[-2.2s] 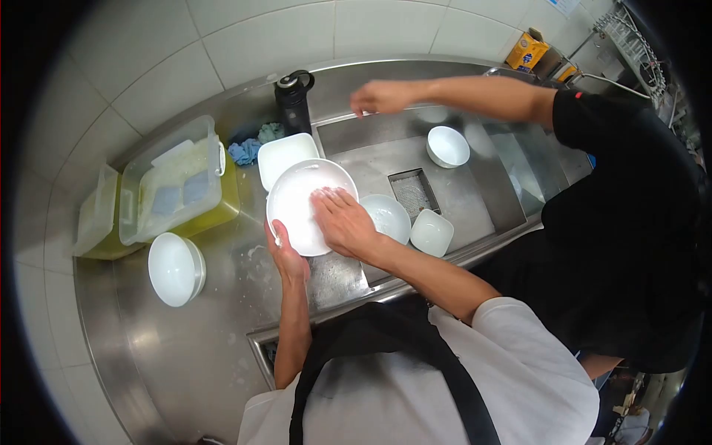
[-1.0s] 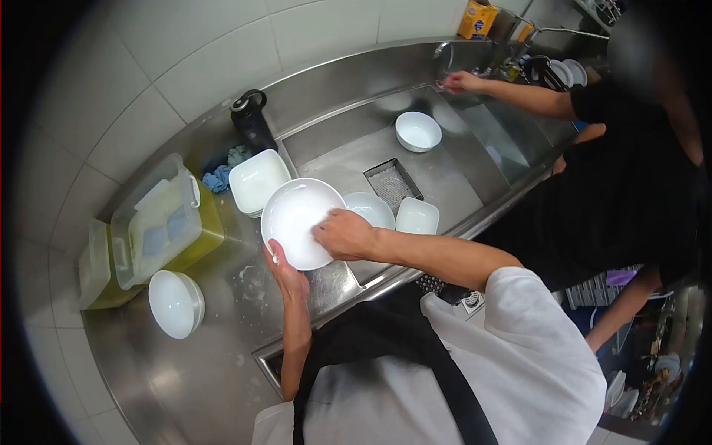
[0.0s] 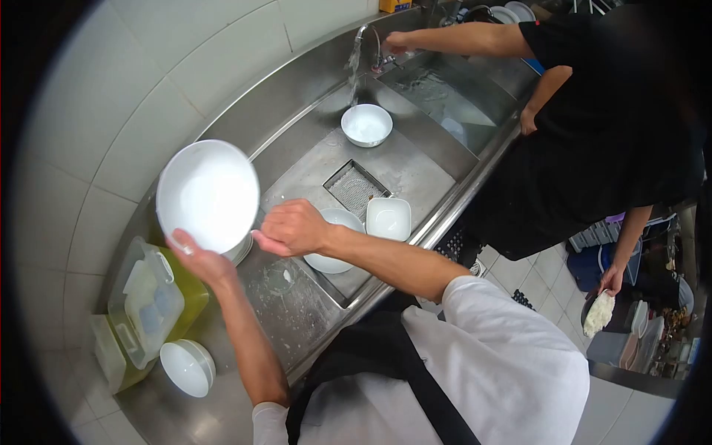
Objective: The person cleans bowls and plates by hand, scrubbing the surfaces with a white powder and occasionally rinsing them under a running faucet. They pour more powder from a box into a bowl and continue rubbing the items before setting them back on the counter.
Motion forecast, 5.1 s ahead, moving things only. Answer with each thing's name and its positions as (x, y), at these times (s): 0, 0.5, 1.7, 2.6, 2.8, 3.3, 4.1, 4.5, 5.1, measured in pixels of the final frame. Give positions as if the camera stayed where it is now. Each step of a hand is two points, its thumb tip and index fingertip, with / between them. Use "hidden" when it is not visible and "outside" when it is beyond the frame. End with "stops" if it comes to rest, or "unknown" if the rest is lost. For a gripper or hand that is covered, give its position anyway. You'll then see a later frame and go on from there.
wide white round bowl: (208, 197) (287, 199) (366, 125) stops
small white round bowl: (366, 125) (366, 125) (408, 156) (424, 171) stops
white deep plate with powder: (334, 240) (334, 240) (334, 240) (330, 236) (328, 225) (301, 232) (281, 238) (289, 239) (310, 242)
left hand: (174, 229)/(174, 216) (262, 208)/(256, 205) (327, 155)/(320, 146) (298, 228)/(297, 223) (301, 228)/(299, 227) (275, 249)/(278, 234) (253, 257)/(262, 240) (260, 257)/(269, 242) (271, 256)/(286, 238)
right hand: (259, 233)/(279, 232) (335, 197)/(328, 198) (408, 129)/(405, 130) (352, 239)/(356, 240) (332, 242)/(337, 229) (296, 244)/(296, 218) (293, 241)/(291, 220) (302, 241)/(295, 225) (302, 275)/(298, 257)

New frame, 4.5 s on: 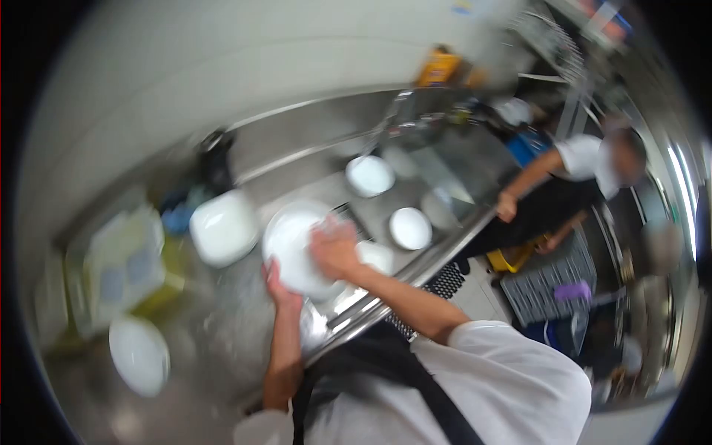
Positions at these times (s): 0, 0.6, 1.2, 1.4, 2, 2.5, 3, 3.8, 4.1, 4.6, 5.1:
white deep plate with powder: (306, 247) (328, 255) (316, 259) (286, 277) (273, 285) (262, 289) stops
left hand: (270, 257)/(279, 246) (285, 258)/(297, 247) (271, 266)/(282, 252) (263, 275)/(267, 268) (250, 285)/(249, 286) (236, 304)/(232, 305) stops
right hand: (314, 254)/(310, 238) (312, 284)/(308, 267) (321, 270)/(321, 259) (286, 310)/(280, 297) (258, 320)/(248, 294) (273, 323)/(268, 310) (275, 301)/(271, 286) (267, 330)/(257, 313) (257, 323)/(250, 309) (269, 318)/(260, 307) (269, 330)/(260, 315)

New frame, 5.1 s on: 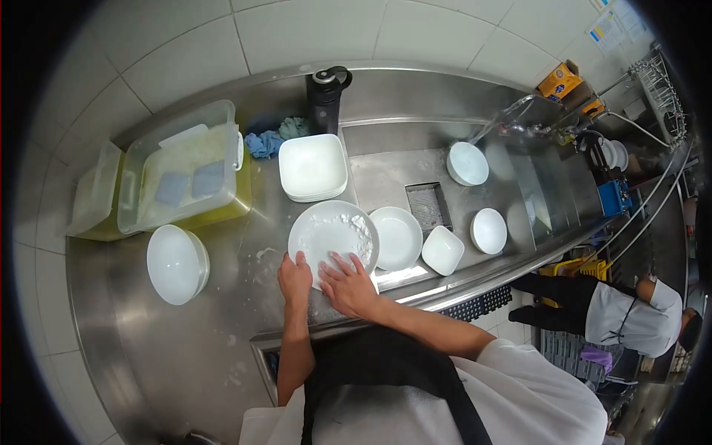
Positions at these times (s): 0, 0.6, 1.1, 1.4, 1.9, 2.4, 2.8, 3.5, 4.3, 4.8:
white deep plate with powder: (333, 244) (337, 257) (339, 254) (354, 257) (508, 262) (573, 299) (579, 329) (568, 329) (557, 304) (528, 308)
left hand: (298, 249)/(293, 251) (301, 248)/(297, 264) (309, 253)/(308, 249) (322, 249)/(319, 242) (493, 252)/(491, 240) (574, 280)/(572, 282) (583, 307)/(580, 315) (570, 307)/(566, 316) (553, 290)/(548, 286) (516, 318)/(512, 300)
right hand: (325, 284)/(321, 266) (340, 291)/(336, 274) (341, 260)/(343, 244) (376, 286)/(375, 271) (500, 289)/(510, 268) (577, 312)/(584, 306) (578, 342)/(584, 341) (573, 319)/(576, 318) (555, 307)/(559, 295) (525, 329)/(536, 305)

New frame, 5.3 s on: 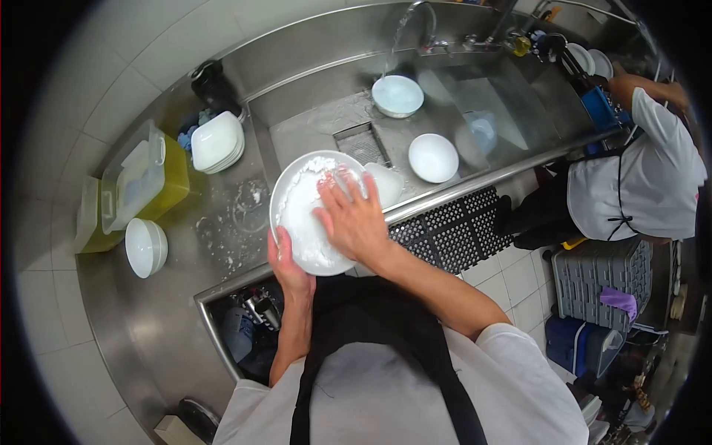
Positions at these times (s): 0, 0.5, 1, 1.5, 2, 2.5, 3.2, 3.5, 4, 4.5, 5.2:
white deep plate with powder: (324, 211) (237, 214) (248, 208) (249, 209) (250, 214) (246, 206) (245, 212) (244, 204) (247, 207) stops
left hand: (276, 225)/(286, 206) (205, 225)/(216, 217) (221, 224)/(222, 226) (222, 223)/(223, 227) (218, 217)/(221, 222) (216, 212)/(219, 220) (209, 224)/(218, 231) (214, 224)/(224, 235) (214, 210)/(214, 215) stops
right hand: (318, 219)/(324, 189) (254, 231)/(253, 219) (248, 225)/(254, 208) (232, 219)/(231, 203) (233, 243)/(232, 232) (242, 242)/(241, 234) (223, 199)/(228, 193) (221, 229)/(215, 220) (228, 210)/(227, 210) (245, 209)/(245, 209) (259, 229)/(257, 214)

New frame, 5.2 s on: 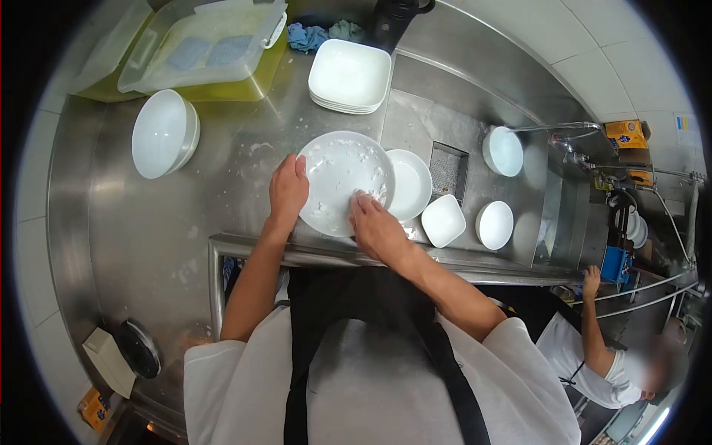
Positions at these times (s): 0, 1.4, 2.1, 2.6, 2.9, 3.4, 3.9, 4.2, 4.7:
white deep plate with powder: (345, 184) (344, 180) (339, 180) (338, 183) (333, 177) (356, 162) (348, 155) (363, 150) (491, 188)
left hand: (303, 158)/(298, 163) (288, 144)/(305, 148) (265, 131)/(294, 145) (297, 153)/(294, 164) (292, 155)/(291, 158) (313, 147)/(308, 138) (305, 145)/(294, 139) (309, 147)/(308, 131) (462, 158)/(462, 151)
right hand: (354, 220)/(356, 198) (337, 156)/(339, 136) (340, 166)/(337, 164) (346, 163)/(343, 159) (359, 184)/(359, 176) (352, 189)/(367, 177) (333, 196)/(332, 195) (444, 173)/(448, 159) (498, 226)/(489, 219)

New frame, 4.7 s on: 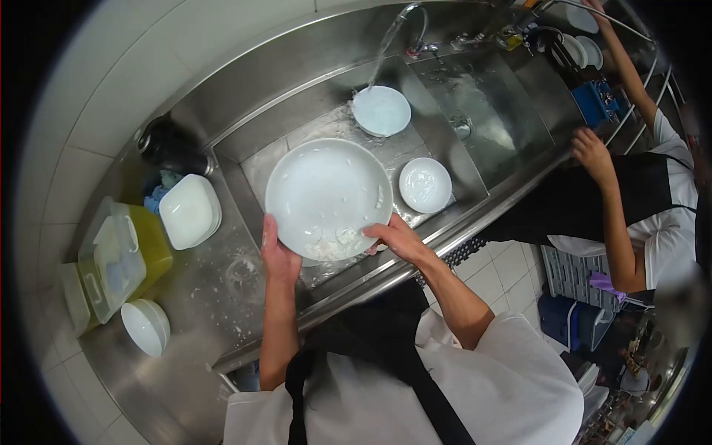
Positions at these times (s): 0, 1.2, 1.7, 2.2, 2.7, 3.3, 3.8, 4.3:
white deep plate with powder: (328, 199) (388, 159) (282, 232) (202, 286) (166, 306) (152, 301) (151, 300) (143, 301)
plain white deep plate: hidden (283, 211) (196, 313) (164, 365) stops
left hand: (270, 212)/(278, 197) (274, 240)/(270, 232) (195, 315)/(188, 315) (170, 315)/(164, 312) (141, 322)/(144, 308) (134, 327)/(135, 314) (134, 329)/(131, 317) (128, 331)/(127, 320)
right hand: (365, 226)/(357, 222) (419, 188)/(410, 188) (322, 259)/(315, 253) (237, 291)/(237, 293) (169, 288)/(150, 286) (180, 301)/(172, 305) (161, 292)/(160, 281) (175, 322)/(172, 321)

